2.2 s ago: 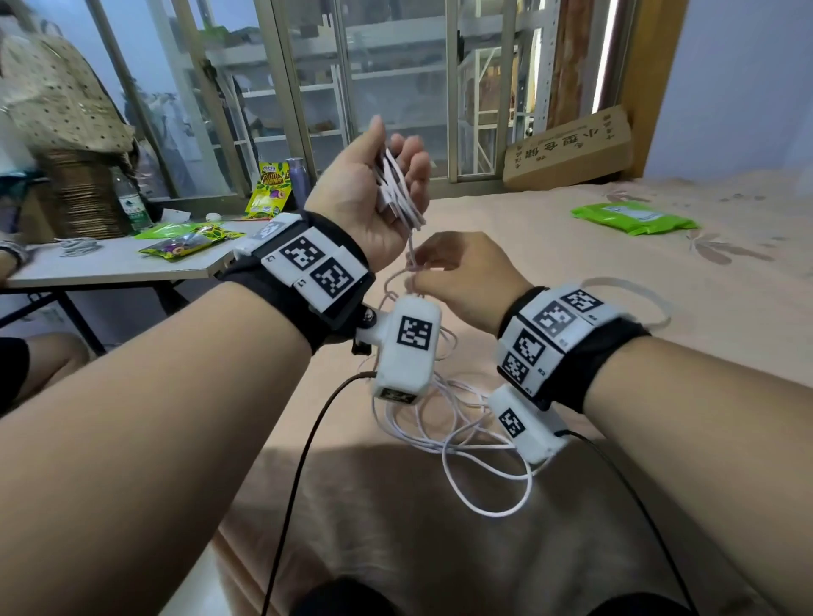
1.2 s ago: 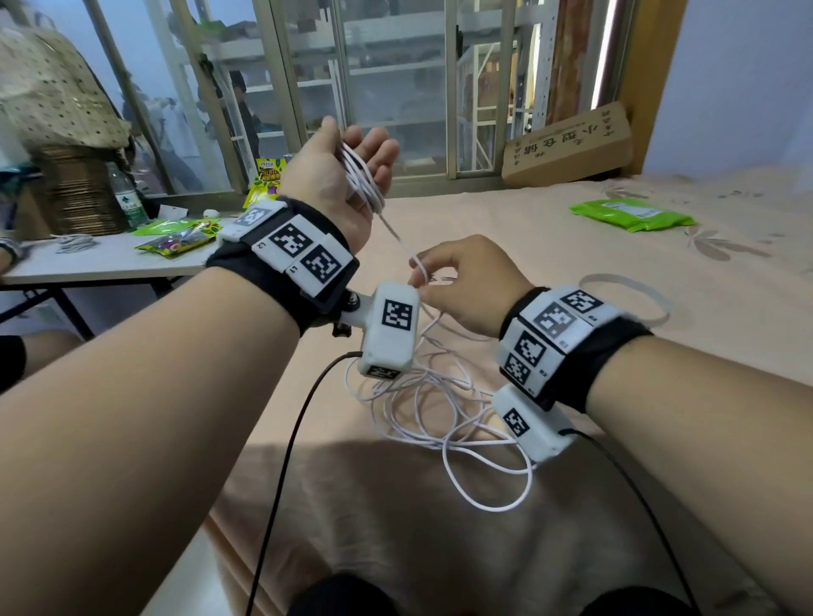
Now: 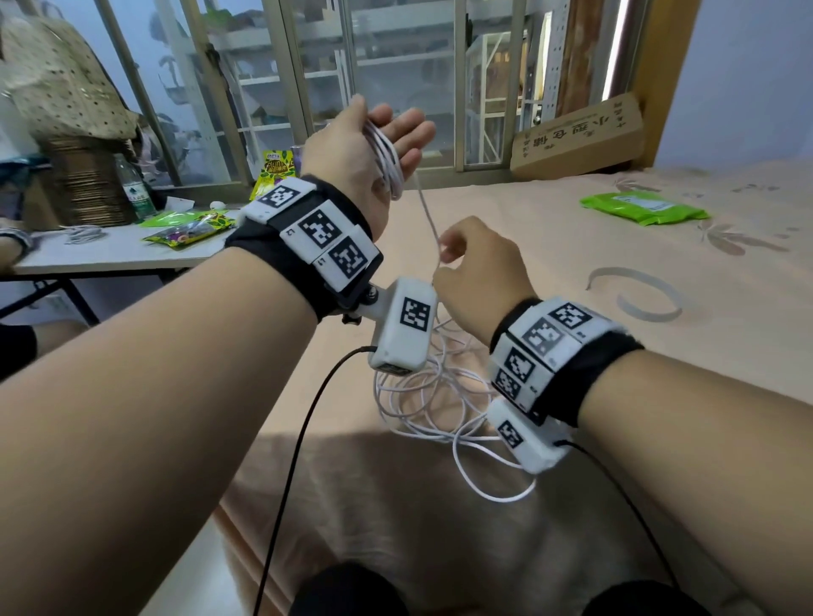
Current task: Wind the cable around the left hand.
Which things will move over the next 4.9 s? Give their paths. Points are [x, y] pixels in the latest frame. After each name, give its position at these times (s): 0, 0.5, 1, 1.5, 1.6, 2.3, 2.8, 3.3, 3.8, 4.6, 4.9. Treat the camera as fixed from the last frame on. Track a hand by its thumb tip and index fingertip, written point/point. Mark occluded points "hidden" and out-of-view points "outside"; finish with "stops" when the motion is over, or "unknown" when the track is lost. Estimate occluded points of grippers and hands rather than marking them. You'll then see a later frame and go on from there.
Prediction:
long white cable: [438, 249] [439, 234] [410, 241] [450, 334] [449, 335] [436, 310] [426, 244] [439, 325] [435, 314] [445, 302] [451, 297]
left hand: [352, 102]/[391, 111] [424, 122]/[459, 135] [393, 99]/[400, 137] [412, 161]/[414, 228] [430, 186]/[424, 272] [435, 190]/[413, 253] [398, 81]/[394, 112] [355, 106]/[376, 148] [470, 208]/[434, 274] [403, 137]/[404, 162] [376, 130]/[386, 153]
right hand: [450, 264]/[443, 241] [431, 242]/[424, 257] [418, 227]/[419, 278] [410, 254]/[426, 271] [424, 252]/[426, 262] [416, 212]/[430, 238] [418, 259]/[418, 273] [424, 287]/[439, 306] [443, 229]/[445, 242] [462, 269]/[423, 255] [468, 263]/[438, 261]

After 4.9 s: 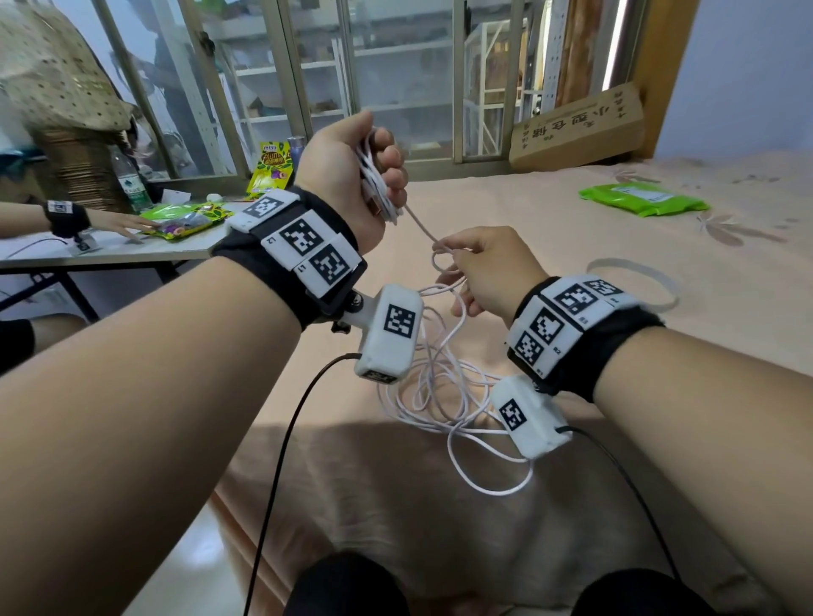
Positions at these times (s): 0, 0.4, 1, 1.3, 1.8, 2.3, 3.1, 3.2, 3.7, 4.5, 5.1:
long white cable: [447, 287] [457, 277] [435, 262] [430, 277] [420, 200] [426, 306] [466, 313] [468, 313] [480, 308] [443, 312] [432, 340]
left hand: [370, 117]/[380, 140] [322, 100]/[334, 121] [376, 118]/[390, 142] [395, 121]/[407, 141] [388, 102]/[403, 118] [396, 127]/[414, 172] [435, 195]/[416, 273] [442, 189]/[419, 271] [454, 182]/[416, 231] [393, 102]/[400, 136] [337, 107]/[362, 142]
right hand: [464, 253]/[434, 251] [467, 258]/[461, 283] [465, 262]/[442, 230] [416, 252]/[418, 191] [399, 245]/[401, 269] [412, 260]/[422, 258] [425, 234]/[419, 237] [433, 223]/[420, 227] [444, 194]/[437, 192] [418, 225]/[424, 261] [424, 323]/[400, 303]

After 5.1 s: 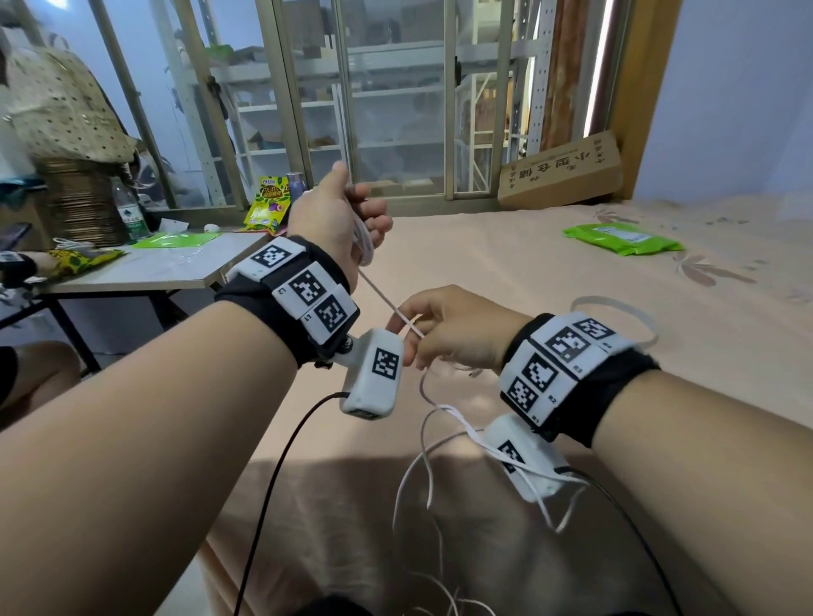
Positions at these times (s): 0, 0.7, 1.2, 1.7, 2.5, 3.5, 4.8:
long white cable: [423, 377] [435, 368] [448, 363] [459, 365] [430, 399] [454, 385] [438, 355]
left hand: [338, 162]/[360, 194] [431, 219]/[421, 305] [439, 239]/[413, 297] [375, 132]/[362, 171] [388, 153]/[383, 190] [403, 157]/[418, 223] [413, 215]/[372, 240]
right hand: [415, 360]/[393, 341] [443, 286]/[423, 301] [458, 275]/[441, 269] [454, 316]/[436, 322] [407, 277]/[394, 272] [394, 298]/[411, 302] [410, 241]/[417, 254]

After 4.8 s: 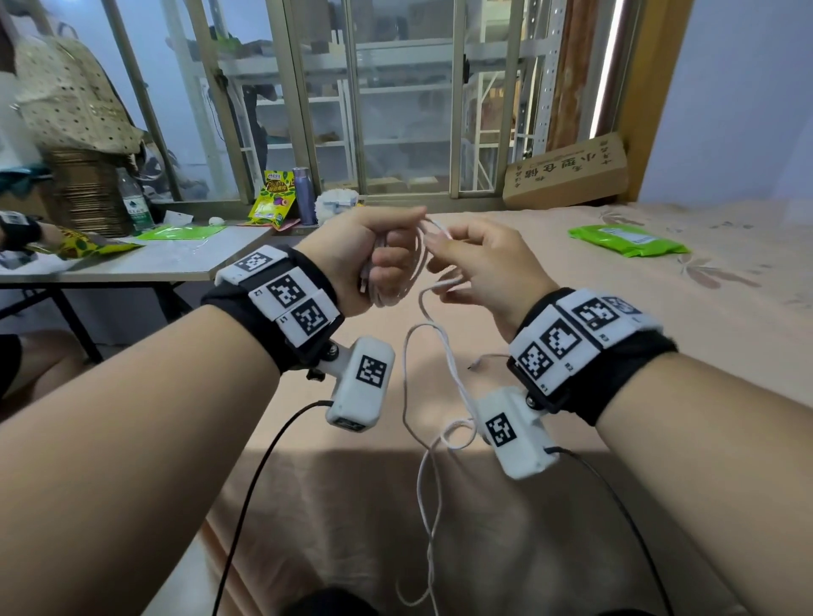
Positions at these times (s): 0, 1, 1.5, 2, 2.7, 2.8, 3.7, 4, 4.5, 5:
long white cable: [447, 349] [427, 345] [411, 341] [410, 292] [404, 339] [394, 325] [412, 223] [429, 290] [447, 318] [440, 327]
left hand: [426, 209]/[385, 233] [363, 158]/[367, 185] [425, 297]/[418, 314] [362, 161]/[370, 172] [353, 188]/[361, 200] [346, 186]/[354, 198] [380, 211]/[388, 224] [395, 275]/[392, 283] [423, 280]/[419, 292] [414, 288]/[411, 293]
right hand: [422, 236]/[428, 249] [433, 305]/[424, 309] [448, 222]/[456, 226] [410, 333]/[410, 344] [384, 341]/[374, 345] [373, 363]/[356, 345] [433, 182]/[428, 186] [496, 219]/[493, 233] [445, 274]/[469, 263] [413, 240]/[441, 265]

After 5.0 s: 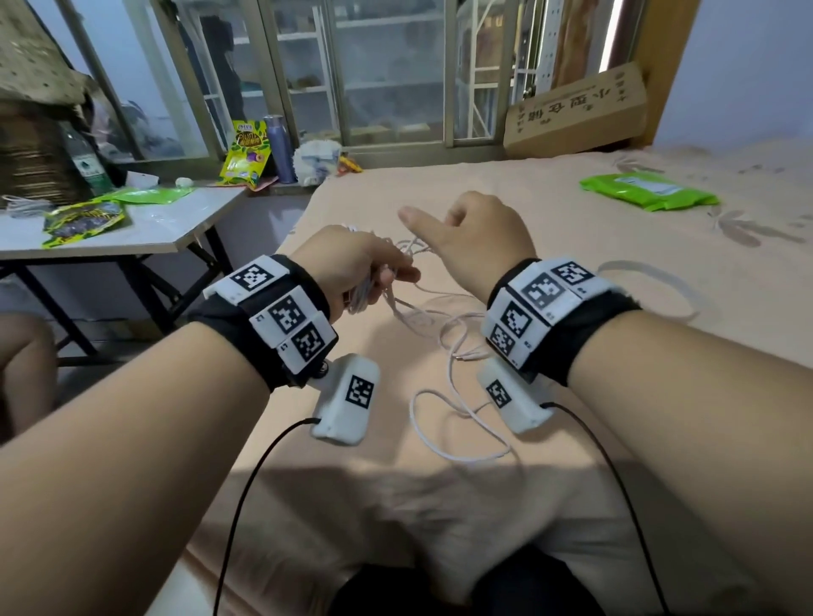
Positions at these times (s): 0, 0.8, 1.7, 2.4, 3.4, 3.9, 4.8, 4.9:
long white cable: [438, 314] [437, 319] [399, 280] [451, 325] [444, 349] [451, 331] [459, 330] [459, 331]
left hand: [405, 265]/[401, 271] [443, 224]/[422, 244] [358, 153]/[384, 152] [402, 221]/[406, 243] [358, 166]/[380, 154] [409, 236]/[416, 273] [441, 277]/[412, 309] [439, 281]/[408, 310]
right hand: [401, 204]/[438, 235] [442, 246]/[428, 204] [404, 303]/[382, 281] [428, 268]/[421, 267] [414, 306]/[392, 287] [440, 267]/[428, 286] [458, 256]/[434, 258] [451, 250]/[432, 262]

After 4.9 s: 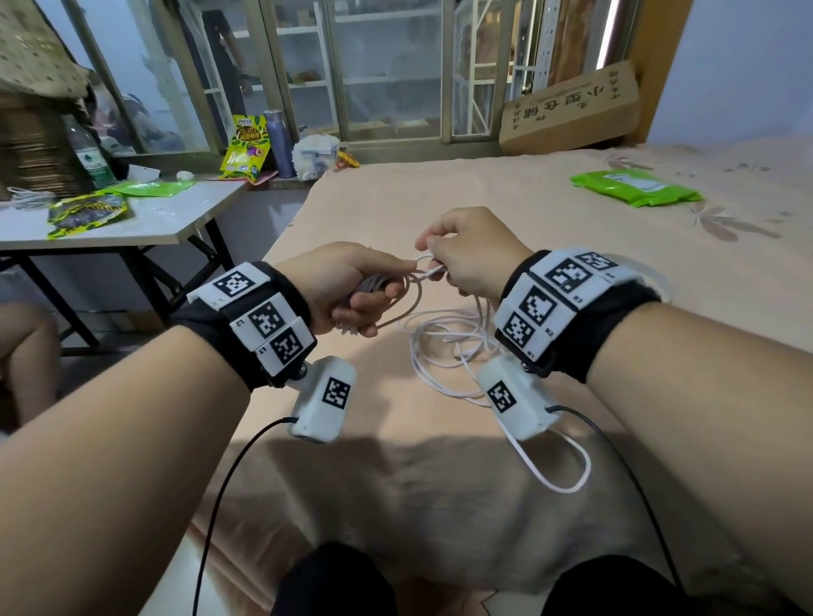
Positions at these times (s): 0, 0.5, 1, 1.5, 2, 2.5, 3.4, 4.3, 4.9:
long white cable: [441, 314] [453, 314] [448, 321] [435, 326] [454, 324] [458, 322] [436, 338] [430, 341] [423, 336]
left hand: [422, 266]/[393, 292] [413, 276]/[378, 291] [403, 241]/[381, 263] [411, 236]/[388, 259] [408, 228]/[389, 255] [417, 230]/[410, 259] [398, 263]/[391, 287] [382, 211]/[373, 240] [391, 262]/[377, 288]
right hand: [436, 239]/[418, 250] [427, 243]/[422, 249] [439, 239]/[422, 206] [418, 275]/[391, 244] [425, 245]/[414, 255] [433, 234]/[412, 238] [410, 293]/[399, 277] [404, 302]/[390, 255] [416, 223]/[438, 251]

